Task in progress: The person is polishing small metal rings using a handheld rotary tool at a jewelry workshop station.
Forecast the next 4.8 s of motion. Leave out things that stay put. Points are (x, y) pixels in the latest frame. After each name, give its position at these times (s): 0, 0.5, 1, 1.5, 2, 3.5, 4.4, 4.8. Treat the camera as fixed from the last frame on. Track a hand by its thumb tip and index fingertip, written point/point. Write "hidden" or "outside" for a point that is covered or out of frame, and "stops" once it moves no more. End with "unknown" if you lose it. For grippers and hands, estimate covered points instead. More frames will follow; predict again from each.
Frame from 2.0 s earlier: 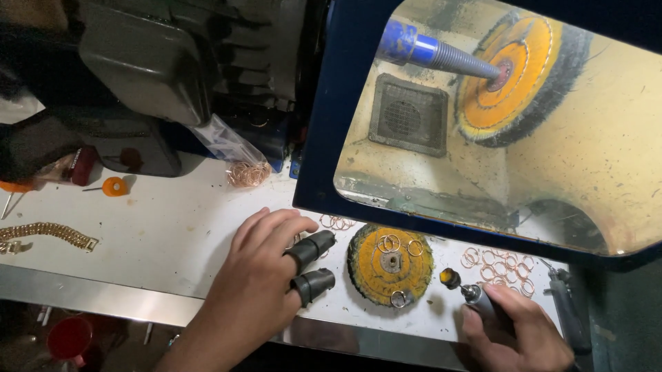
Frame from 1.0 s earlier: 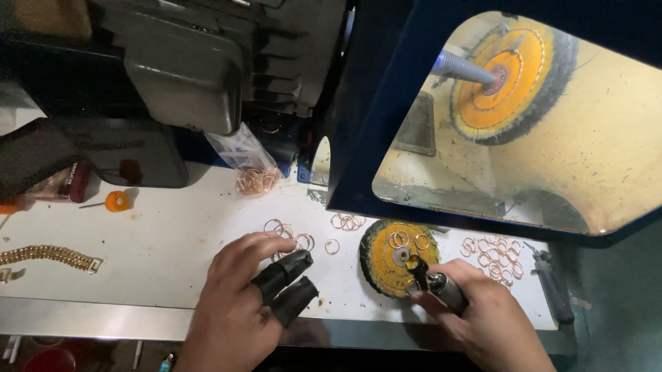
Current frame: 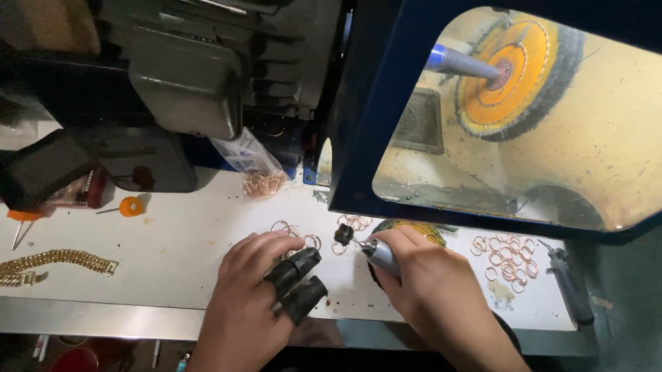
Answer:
handheld rotary polishing tool: (381, 256) (525, 321) (524, 330) (521, 332) (571, 300) (484, 270) (493, 280) (473, 301)
single rose-gold ring: (375, 251) (353, 233) stops
small stack of rose-gold rings: hidden hidden hidden hidden hidden (430, 269) (416, 272) hidden
left hand: (306, 289)/(304, 253) (305, 297)/(312, 257) (352, 304)/(351, 262) (356, 318)/(344, 289) (355, 314)/(343, 250) (358, 309)/(353, 255) (405, 340)/(405, 286) (412, 325)/(413, 286)
right hand: (376, 268)/(378, 251) (482, 304)/(496, 291) (489, 310)/(493, 304) (488, 311)/(493, 303) (542, 288)/(561, 279) (458, 276)/(459, 240) (464, 283)/(474, 258) (437, 297)/(446, 273)

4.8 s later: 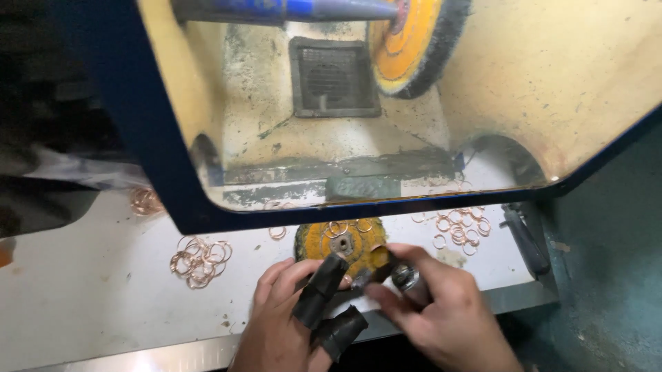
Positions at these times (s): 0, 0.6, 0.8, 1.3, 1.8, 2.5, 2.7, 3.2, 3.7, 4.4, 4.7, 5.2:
handheld rotary polishing tool: (412, 285) (377, 292) (374, 296) (372, 296) (488, 199) (473, 194) (469, 193) (387, 260) (391, 274) (410, 293) stops
left hand: (347, 325)/(345, 281) (329, 320)/(327, 274) (329, 314)/(321, 260) (330, 314)/(323, 294) (342, 301)/(338, 276) (338, 305)/(337, 276) (340, 306)/(337, 275) (334, 305)/(333, 277) (326, 308)/(330, 279) (335, 308)/(337, 290) (336, 310)/(339, 290) (338, 308)/(342, 282)
right hand: (375, 287)/(382, 258) (355, 292)/(357, 262) (354, 298)/(357, 265) (359, 305)/(362, 269) (460, 208)/(476, 185) (460, 201)/(463, 173) (456, 203)/(459, 176) (374, 275)/(374, 240) (365, 281)/(374, 255) (376, 297)/(390, 273) (375, 296)/(392, 267) (376, 293)/(386, 261)

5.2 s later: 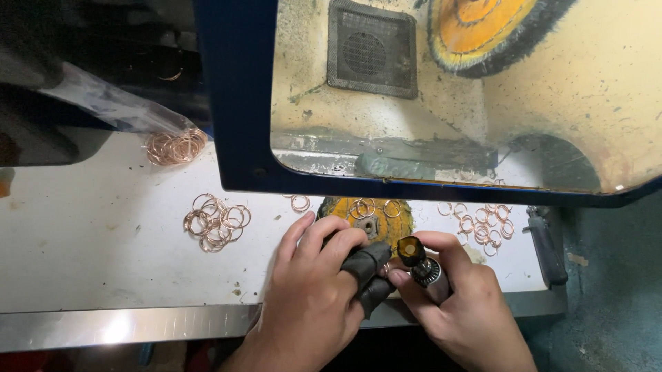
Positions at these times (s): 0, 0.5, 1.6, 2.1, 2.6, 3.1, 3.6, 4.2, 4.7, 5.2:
handheld rotary polishing tool: (432, 279) (444, 273) (434, 272) (432, 265) (446, 263) (444, 218) (450, 225) (431, 271) stops
left hand: (359, 289)/(368, 263) (359, 293)/(364, 271) (359, 290)/(357, 288) (360, 293)/(357, 287) (370, 287)/(361, 279) (362, 289)/(363, 272) (362, 289)/(365, 269) (355, 288)/(358, 282) (363, 285)/(372, 269) (361, 287)/(376, 268)
right hand: (396, 279)/(411, 248) (401, 283)/(417, 247) (395, 278)/(414, 248) (394, 279)/(409, 238) (438, 272)/(460, 241) (425, 219)/(449, 207) (427, 231)/(452, 211) (421, 283)/(436, 258) (409, 283)/(428, 255) (413, 281)/(426, 253)

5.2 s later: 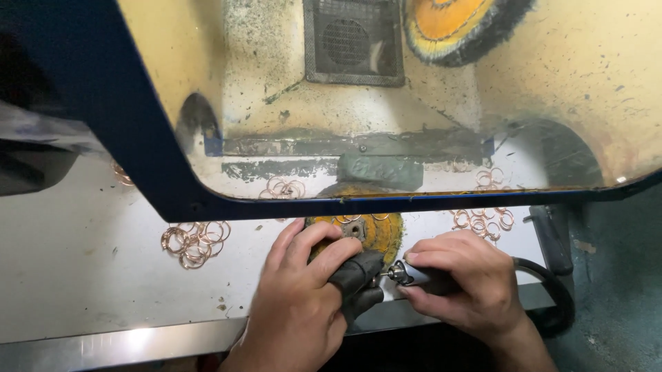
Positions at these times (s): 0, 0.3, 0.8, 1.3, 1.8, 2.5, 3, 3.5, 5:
left hand: (345, 298)/(360, 277) (345, 300)/(357, 279) (341, 303)/(347, 291) (346, 300)/(360, 279) (354, 295)/(363, 275) (358, 292)/(369, 269) (352, 293)/(366, 271) (356, 290)/(372, 267) (354, 293)/(371, 269)

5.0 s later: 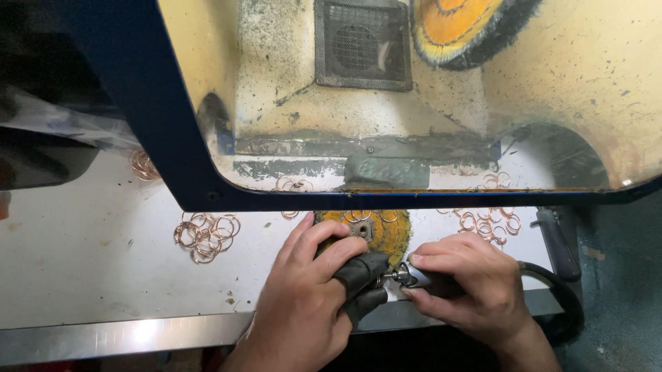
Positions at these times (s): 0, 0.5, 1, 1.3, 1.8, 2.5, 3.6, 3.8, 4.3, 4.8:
handheld rotary polishing tool: (424, 278) (480, 262) (469, 258) (467, 258) (467, 254) (466, 255) (469, 255) (470, 257) stops
small stack of rose-gold rings: (379, 281) (377, 278) (376, 275) (358, 266) (328, 250) (288, 229) (282, 231) (282, 231) (282, 231) hidden
left hand: (359, 290)/(376, 267) (352, 304)/(365, 281) (358, 297)/(355, 290) (331, 308)/(333, 298) (268, 290)/(273, 263) (286, 305)/(289, 241) (275, 313)/(276, 257) (222, 295)/(170, 231) (262, 261)/(273, 201) (296, 262)/(292, 223)
right hand: (407, 291)/(417, 261) (438, 276)/(471, 249) (443, 261)/(474, 243) (444, 260)/(473, 243) (445, 255)/(470, 234) (446, 252)/(470, 233) (448, 256)/(474, 237) (452, 255)/(476, 236) (450, 254)/(477, 237) (452, 259)/(481, 242)

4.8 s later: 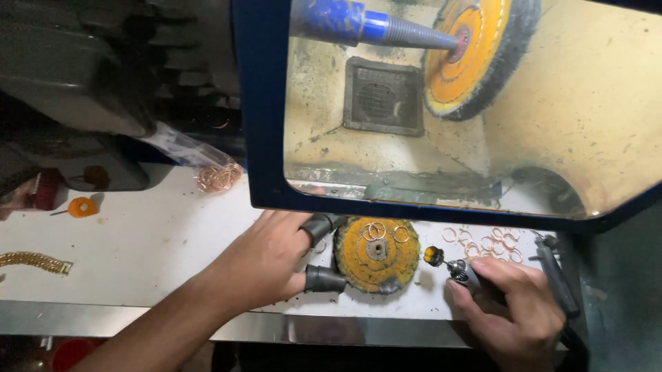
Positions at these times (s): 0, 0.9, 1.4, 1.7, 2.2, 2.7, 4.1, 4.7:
handheld rotary polishing tool: (473, 280) (530, 283) (500, 253) (475, 257) (389, 242) (416, 252) (422, 286) (432, 283)
left hand: (316, 274)/(315, 240) (351, 329)/(362, 293) (366, 337)/(375, 284) (367, 329)/(362, 291) (351, 301)/(331, 247) (375, 313)/(365, 271) (370, 306)/(374, 269) (375, 299)/(374, 275)
right hand: (455, 280)/(480, 264) (498, 269)/(522, 256) (469, 248)/(490, 242) (449, 255)/(466, 242) (378, 252)/(401, 257) (385, 283)/(396, 230) (394, 295)/(403, 266) (398, 286)/(413, 257)

